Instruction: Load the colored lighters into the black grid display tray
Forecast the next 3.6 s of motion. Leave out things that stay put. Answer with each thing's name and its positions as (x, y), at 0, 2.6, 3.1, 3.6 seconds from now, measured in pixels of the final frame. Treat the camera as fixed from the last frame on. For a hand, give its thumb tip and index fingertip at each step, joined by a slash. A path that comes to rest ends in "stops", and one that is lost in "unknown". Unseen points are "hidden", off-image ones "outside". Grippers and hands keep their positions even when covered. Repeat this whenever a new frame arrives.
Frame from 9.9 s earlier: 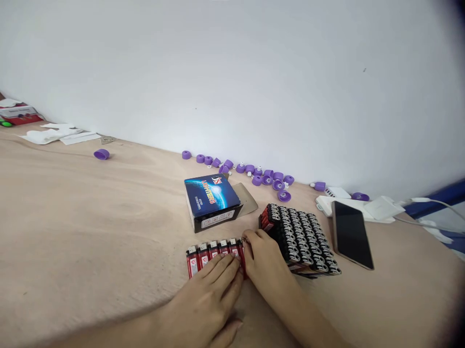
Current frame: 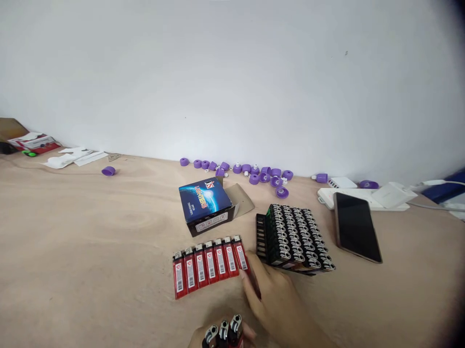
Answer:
red lighter: hidden hidden outside (110, 333)
right hand: (247, 271)/(239, 257) outside/(247, 319) outside/(231, 327) unknown

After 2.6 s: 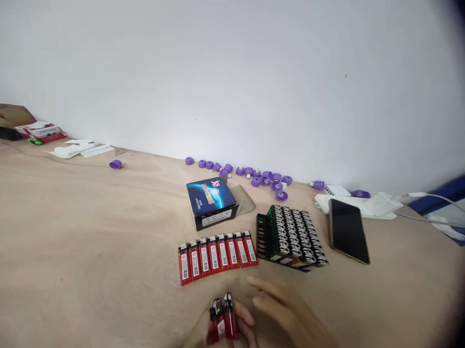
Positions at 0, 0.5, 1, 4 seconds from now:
red lighter: hidden (229, 328) (149, 288) (199, 258)
red lighter: hidden (243, 330) hidden (198, 263)
right hand: (263, 347)/(253, 297) (248, 330)/(235, 308) unknown

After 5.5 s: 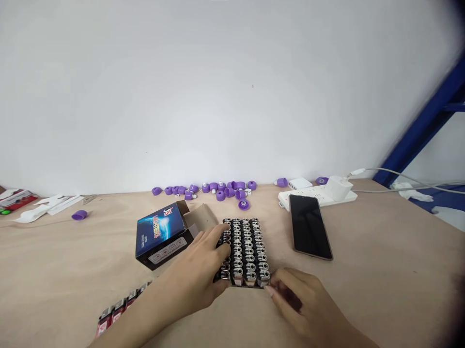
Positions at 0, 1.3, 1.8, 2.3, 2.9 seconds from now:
green lighter: hidden hidden hidden (330, 302) (321, 305)
pair of green lighters: (225, 270) hidden hidden (279, 337) (283, 341)

